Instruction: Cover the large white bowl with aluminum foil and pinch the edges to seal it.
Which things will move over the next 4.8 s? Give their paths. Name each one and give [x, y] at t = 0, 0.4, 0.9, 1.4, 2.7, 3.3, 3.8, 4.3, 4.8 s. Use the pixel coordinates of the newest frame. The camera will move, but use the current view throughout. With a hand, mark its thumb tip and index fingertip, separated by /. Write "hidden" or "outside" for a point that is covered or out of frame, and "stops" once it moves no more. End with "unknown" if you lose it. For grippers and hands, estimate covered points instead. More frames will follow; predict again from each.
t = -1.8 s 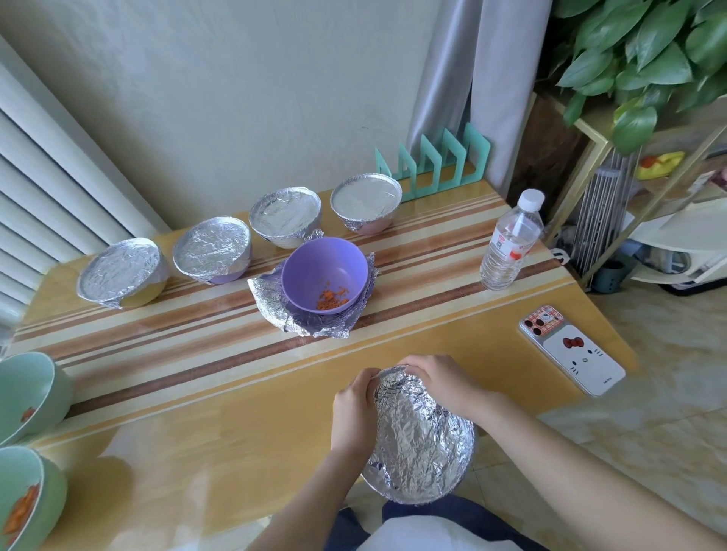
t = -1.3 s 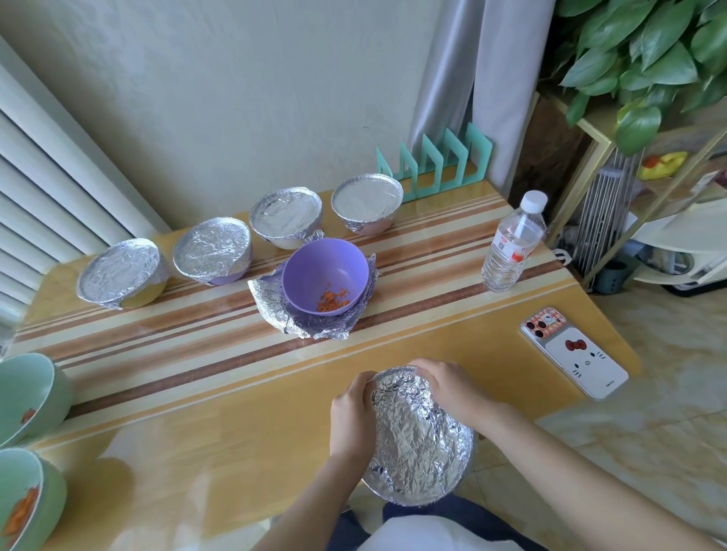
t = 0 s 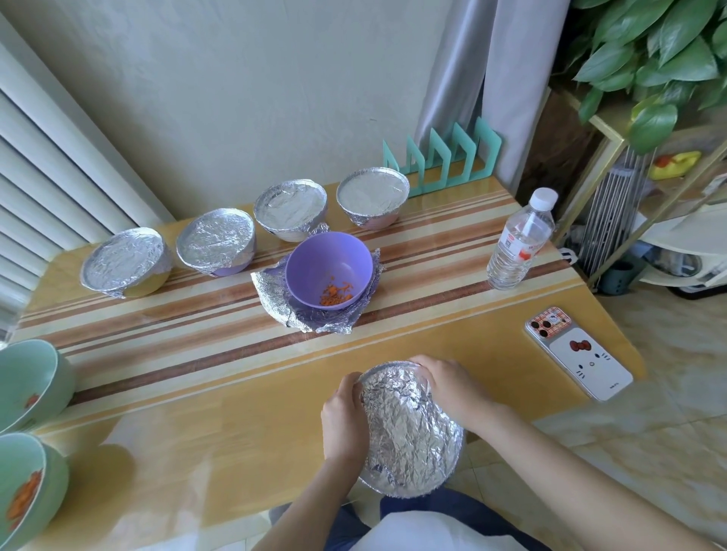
large bowl covered in crinkled foil: [407, 431] [406, 434] [408, 436] [397, 435] [356, 432] [360, 432] stops
left hand: [354, 382]/[362, 377] [366, 377]/[374, 374] [367, 378]/[380, 373] [351, 380]/[363, 376] [323, 375]/[335, 368] [325, 373]/[336, 373] [323, 377]/[335, 375] [323, 376]/[334, 378] [332, 373]/[341, 374]
right hand: [426, 369]/[408, 353] [432, 371]/[400, 351] [407, 368]/[383, 360] [408, 369]/[388, 357] [356, 367]/[331, 359] [360, 363]/[342, 356] [357, 365]/[345, 365] [367, 367]/[357, 364] [378, 368]/[352, 363]

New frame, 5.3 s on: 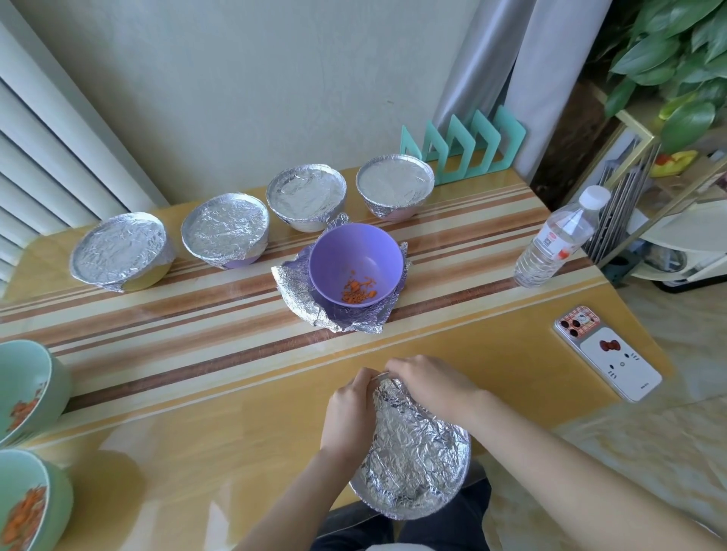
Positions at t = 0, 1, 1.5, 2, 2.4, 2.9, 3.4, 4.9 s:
large bowl covered in crinkled foil: [408, 448] [409, 453] [415, 451] [413, 448] [408, 452] [411, 454] [416, 455] [429, 469]
left hand: [370, 380]/[379, 378] [376, 381]/[384, 377] [377, 380]/[382, 381] [374, 378]/[379, 380] [378, 378]/[381, 381] [374, 382]/[380, 383] [379, 385]/[384, 385] [395, 392]/[401, 392]
right hand: [407, 369]/[392, 371] [426, 377]/[396, 370] [428, 377]/[393, 365] [403, 371]/[385, 369] [408, 379]/[386, 372] [421, 381]/[392, 365] [411, 382]/[392, 381] [439, 392]/[413, 378]

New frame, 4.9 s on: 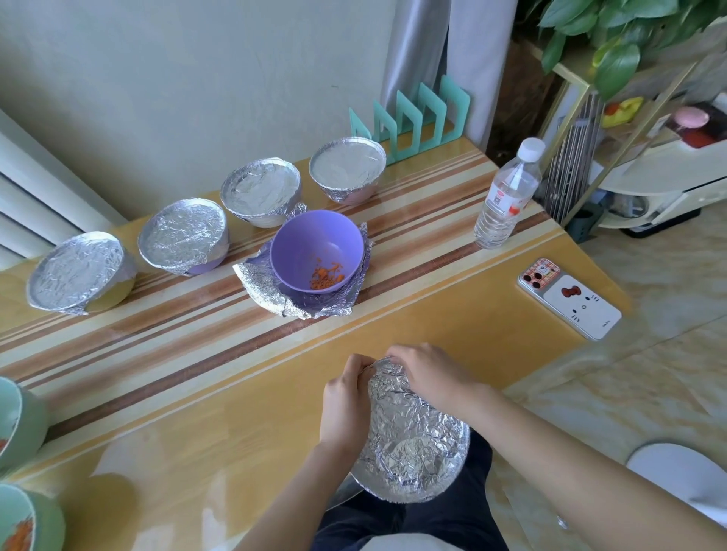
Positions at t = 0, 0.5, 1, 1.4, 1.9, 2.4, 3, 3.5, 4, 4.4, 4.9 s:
large bowl covered in crinkled foil: [408, 433] [404, 429] [401, 432] [398, 427] [400, 431] [409, 432] [409, 427] [404, 421] [399, 421] [395, 426] [396, 426]
left hand: [367, 366]/[373, 366] [367, 364]/[373, 364] [362, 368]/[370, 369] [358, 367]/[362, 366] [361, 365]/[369, 363] [367, 368]/[376, 368] [367, 364]/[367, 367] [358, 367]/[360, 368] [351, 369]/[354, 370] [358, 361]/[368, 358] [355, 364]/[365, 360]
right hand: [409, 360]/[385, 350] [389, 355]/[383, 357] [405, 364]/[382, 351] [405, 360]/[393, 348] [406, 366]/[386, 345] [406, 361]/[384, 351] [387, 351]/[383, 357] [399, 351]/[378, 346] [413, 355]/[382, 338] [405, 356]/[375, 339] [390, 354]/[385, 354]

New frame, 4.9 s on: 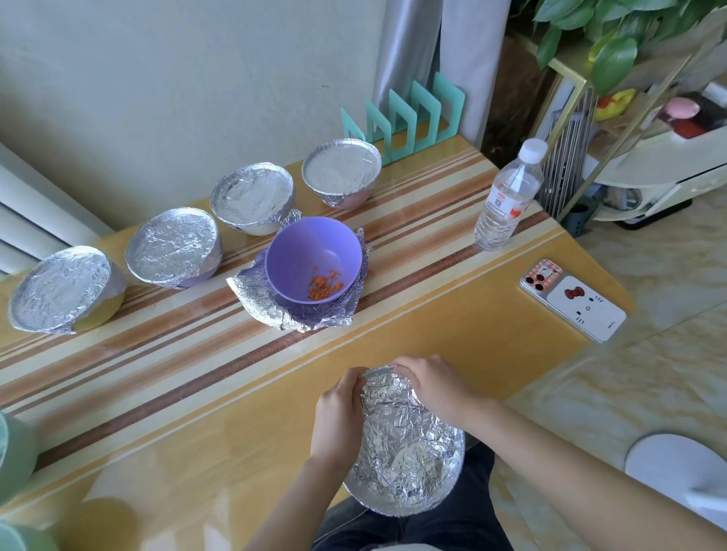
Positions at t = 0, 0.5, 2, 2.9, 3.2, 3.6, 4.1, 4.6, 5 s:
large bowl covered in crinkled foil: [403, 442] [404, 444] [396, 440] [394, 436] [395, 435] [390, 434] stops
left hand: [359, 379]/[369, 373] [356, 382]/[368, 376] [356, 377]/[362, 379] [354, 376]/[361, 375] [357, 376]/[364, 375] [352, 380]/[353, 374] [344, 382]/[352, 371] [360, 377]/[364, 371] [363, 373]/[367, 366]
right hand: [395, 366]/[389, 365] [405, 370]/[404, 384] [400, 369]/[372, 354] [399, 367]/[382, 348] [396, 373]/[367, 353] [390, 365]/[374, 350] [391, 373]/[386, 355] [383, 371]/[375, 356] [384, 374]/[370, 360]

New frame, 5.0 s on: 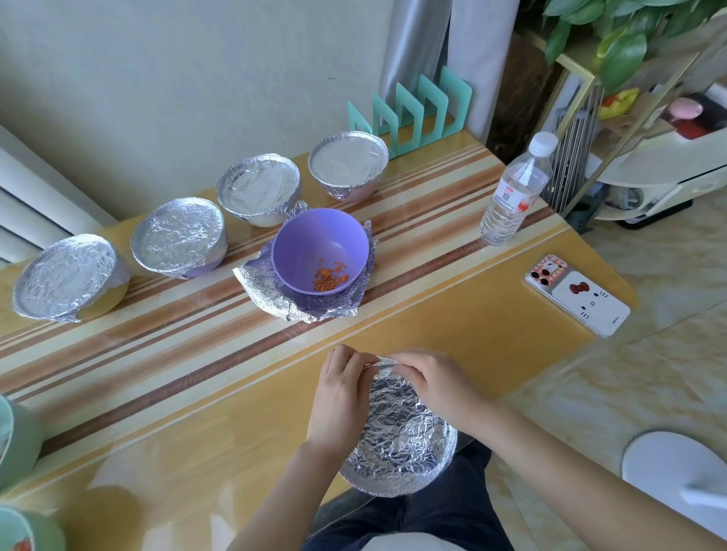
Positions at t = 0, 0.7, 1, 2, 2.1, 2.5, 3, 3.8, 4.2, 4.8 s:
large bowl covered in crinkled foil: [398, 428] [400, 428] [404, 429] [400, 416] [398, 420] [400, 424] [401, 420] [398, 413] [400, 412] [406, 408]
left hand: [371, 363]/[374, 356] [370, 364]/[370, 365] [373, 363]/[375, 364] [355, 364]/[365, 360] [356, 364]/[364, 363] [361, 363]/[366, 360] [358, 359]/[361, 341] [347, 361]/[364, 348] [347, 366]/[365, 349] [358, 368]/[350, 340]
right hand: [391, 364]/[378, 350] [399, 369]/[383, 354] [401, 362]/[379, 354] [386, 350]/[377, 343] [391, 353]/[381, 344] [407, 353]/[391, 342] [411, 348]/[400, 339] [423, 348]/[389, 329] [403, 344]/[382, 338] [411, 340]/[399, 331]

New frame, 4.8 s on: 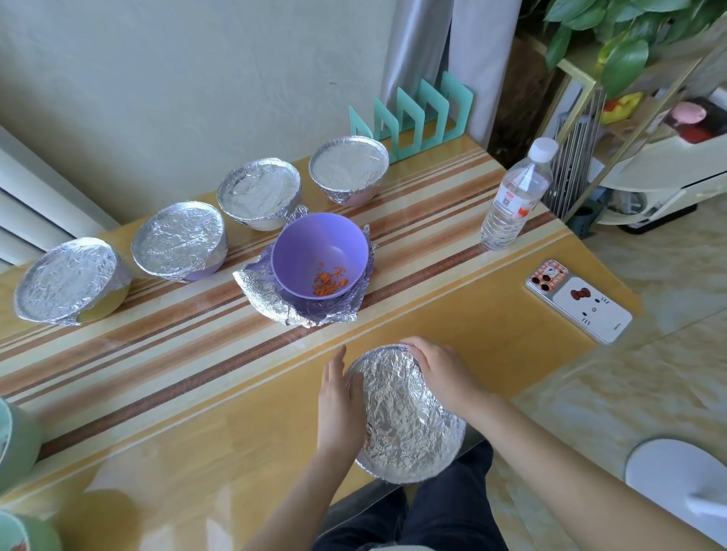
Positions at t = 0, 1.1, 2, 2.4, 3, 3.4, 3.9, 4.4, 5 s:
large bowl covered in crinkled foil: [404, 415] [407, 427] [411, 435] [403, 428] [404, 434] [410, 439] [411, 440] [405, 434] [402, 428]
left hand: [356, 373]/[348, 346] [355, 373]/[369, 367] [360, 374]/[371, 364] [350, 382]/[363, 371] [360, 374]/[374, 370] [366, 374]/[378, 376] [368, 371]/[374, 376] [353, 373]/[364, 378] [350, 372]/[364, 379]
right hand: [409, 346]/[398, 336] [414, 356]/[384, 346] [391, 356]/[387, 361] [403, 356]/[394, 355] [392, 356]/[382, 354] [389, 362]/[388, 366] [385, 362]/[385, 376] [400, 357]/[389, 358] [413, 360]/[394, 349]

